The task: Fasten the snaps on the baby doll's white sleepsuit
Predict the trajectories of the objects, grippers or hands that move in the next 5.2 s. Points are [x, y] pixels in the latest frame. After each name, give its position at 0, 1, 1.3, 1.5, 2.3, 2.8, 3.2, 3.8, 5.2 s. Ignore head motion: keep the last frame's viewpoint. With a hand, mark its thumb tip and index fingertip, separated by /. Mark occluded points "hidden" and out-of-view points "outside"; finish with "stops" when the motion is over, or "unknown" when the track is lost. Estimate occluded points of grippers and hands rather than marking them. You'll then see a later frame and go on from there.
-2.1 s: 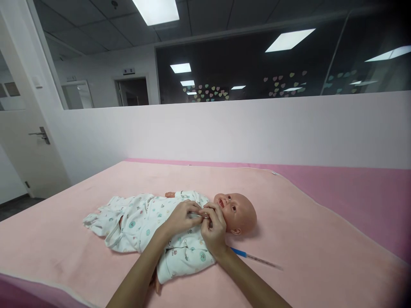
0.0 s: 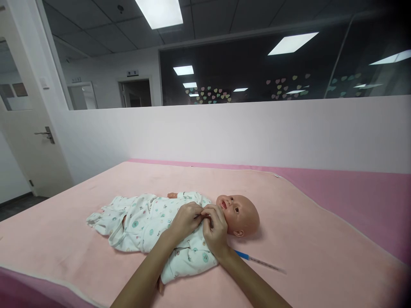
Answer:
left hand: [203, 214]/[205, 221] [199, 216]/[205, 222] [202, 214]/[202, 223] [203, 214]/[202, 221] [198, 219]/[204, 220] [200, 214]/[201, 217] [195, 222]/[195, 219] [190, 221]/[186, 218] [187, 218]/[185, 215]
right hand: [210, 217]/[202, 217] [209, 217]/[201, 216] [208, 215]/[201, 214] [208, 215]/[201, 214] [205, 220]/[196, 220] [206, 217]/[198, 215] [201, 217]/[196, 216] [204, 216]/[198, 213] [204, 214]/[198, 212]

